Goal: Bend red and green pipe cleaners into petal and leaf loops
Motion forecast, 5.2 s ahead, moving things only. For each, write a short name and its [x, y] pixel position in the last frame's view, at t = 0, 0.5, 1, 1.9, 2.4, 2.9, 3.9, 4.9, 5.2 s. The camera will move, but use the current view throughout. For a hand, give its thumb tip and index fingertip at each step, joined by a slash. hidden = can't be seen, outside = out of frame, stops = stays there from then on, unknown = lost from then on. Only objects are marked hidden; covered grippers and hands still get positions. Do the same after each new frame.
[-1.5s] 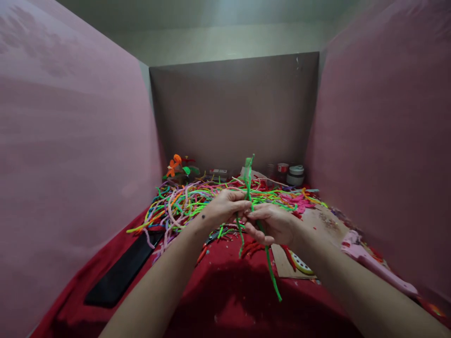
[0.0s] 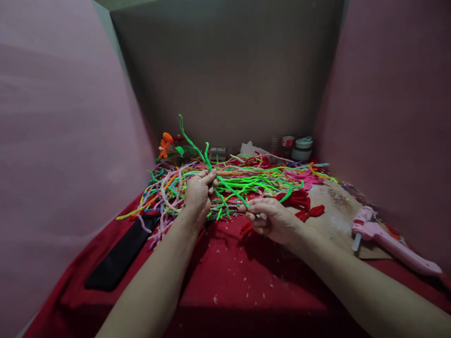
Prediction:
long green pipe cleaner: [236, 193] [234, 196] [239, 183] [246, 175] [235, 194] [229, 198] [234, 204] [238, 198] [236, 201]
bent green pipe cleaner: [199, 153] [196, 150] [192, 141] hidden hidden hidden hidden hidden hidden
red-handled scissors: [203, 227] [203, 227] [203, 227] [203, 227] [199, 230] [206, 229] [219, 228] [220, 223] [220, 222]
left hand: [219, 171]/[214, 176] [218, 170]/[214, 175] [210, 169]/[209, 177] [201, 227]/[202, 227] [183, 241]/[183, 243] unknown
right hand: [249, 211]/[242, 211] [248, 211]/[243, 212] [256, 199]/[255, 199] [262, 192]/[263, 194] [253, 205]/[254, 211] [254, 207]/[251, 214] [249, 212]/[251, 222] [253, 203]/[250, 206] [252, 205]/[249, 209]

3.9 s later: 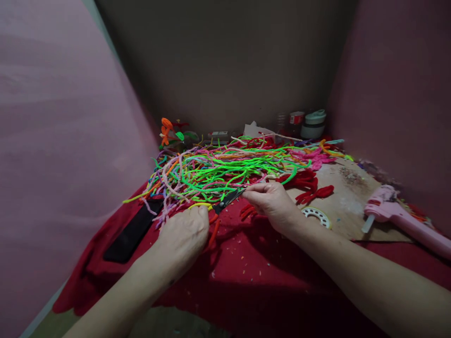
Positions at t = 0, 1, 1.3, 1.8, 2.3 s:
right hand: [245, 194]/[247, 203] [249, 185]/[247, 187] [249, 186]/[246, 190] stops

